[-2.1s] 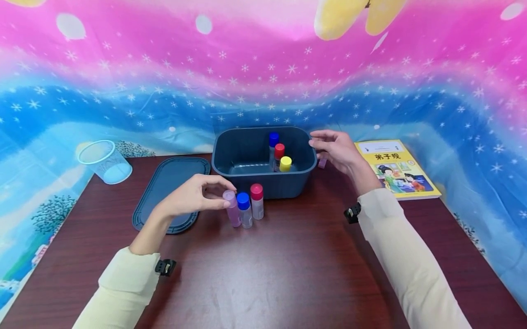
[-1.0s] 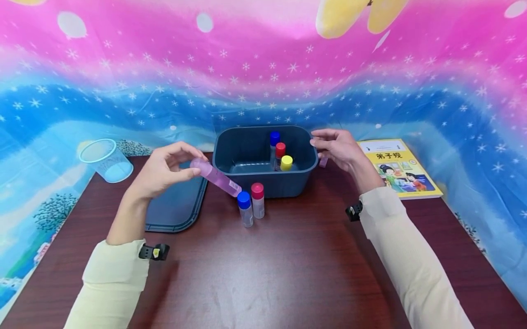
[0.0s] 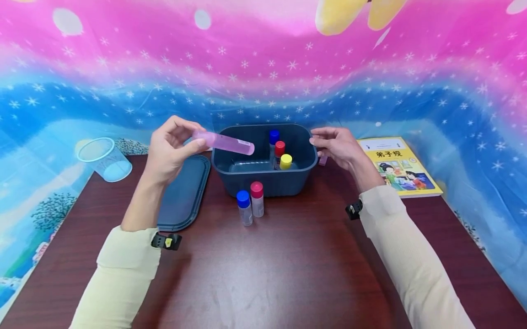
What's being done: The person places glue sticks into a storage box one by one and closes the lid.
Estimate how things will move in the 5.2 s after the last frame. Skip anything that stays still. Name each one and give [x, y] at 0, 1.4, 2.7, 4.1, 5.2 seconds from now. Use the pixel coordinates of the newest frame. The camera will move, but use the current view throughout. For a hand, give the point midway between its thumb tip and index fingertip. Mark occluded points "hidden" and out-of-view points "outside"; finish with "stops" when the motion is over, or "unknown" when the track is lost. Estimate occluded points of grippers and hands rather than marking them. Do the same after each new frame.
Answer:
purple glue stick: [223, 143] [255, 147] stops
left hand: [204, 136] [256, 132] [265, 136] [255, 146] [249, 199]

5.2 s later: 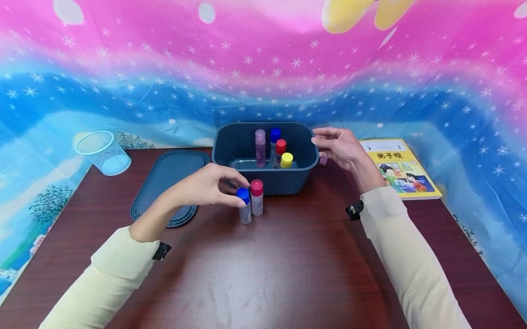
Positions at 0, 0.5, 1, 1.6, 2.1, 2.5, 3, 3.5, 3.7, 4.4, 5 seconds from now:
blue-capped glue stick: [245, 206] [244, 206] [243, 202] [238, 179] [244, 154] [251, 145] [255, 147] [259, 153] stops
left hand: [249, 197] [248, 198] [242, 191] [222, 158] [221, 141] [239, 131] [256, 130] [263, 141] [265, 144] stops

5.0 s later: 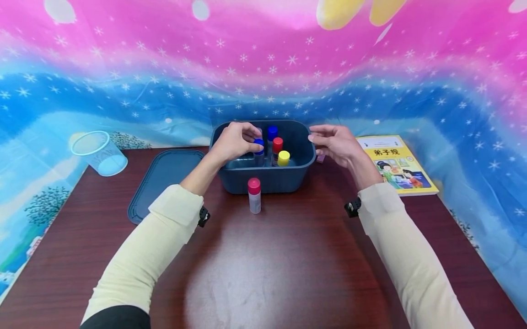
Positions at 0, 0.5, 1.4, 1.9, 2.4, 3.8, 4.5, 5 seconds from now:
red-capped glue stick: [254, 196] [254, 196] [254, 196] [254, 196] [254, 196] [248, 162] [242, 153] [244, 153]
left hand: [265, 142] [261, 138] [259, 165] [259, 180] [260, 186] [225, 147] [232, 138] [245, 140]

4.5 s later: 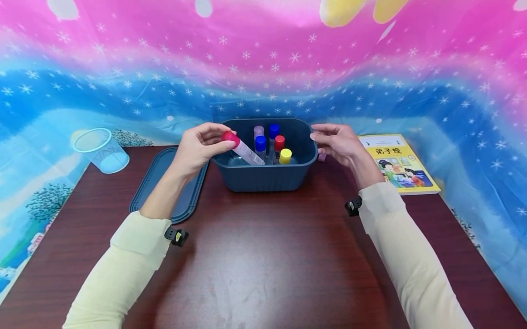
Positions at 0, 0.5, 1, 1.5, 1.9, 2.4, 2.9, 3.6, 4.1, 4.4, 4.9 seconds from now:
left hand: [234, 136] [247, 138] [257, 147] [257, 151] [258, 150] [249, 139] [215, 131] [175, 149] [156, 160] [153, 164] [149, 174]

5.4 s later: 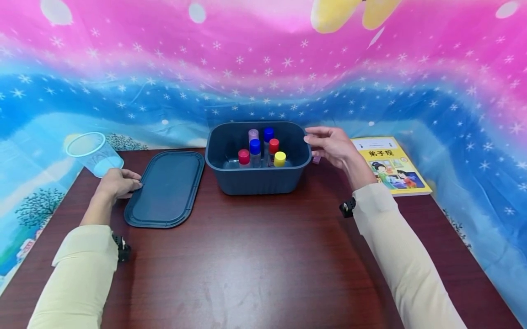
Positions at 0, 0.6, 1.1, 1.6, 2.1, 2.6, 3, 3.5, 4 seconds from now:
dark blue storage box lid: [166, 188] [172, 182] [173, 176] [161, 153] [152, 123] [183, 103] [207, 96] [222, 91] [227, 81]
left hand: [142, 181] [141, 177] [143, 166] [125, 147] [117, 125] [150, 115] [171, 110] [184, 105] [163, 37]
right hand: [308, 132] [308, 132] [308, 132] [308, 132] [311, 124] [279, 124] [265, 123] [273, 118] [283, 110]

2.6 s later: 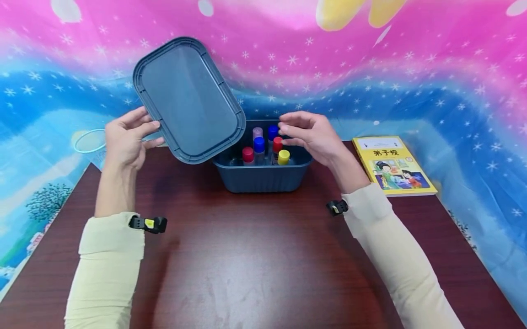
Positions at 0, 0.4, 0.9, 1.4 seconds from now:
dark blue storage box lid: [189, 101] [211, 94] [225, 90] [231, 79]
left hand: [156, 112] [176, 107] [189, 102] [169, 35]
right hand: [284, 122] [269, 122] [277, 116] [288, 109]

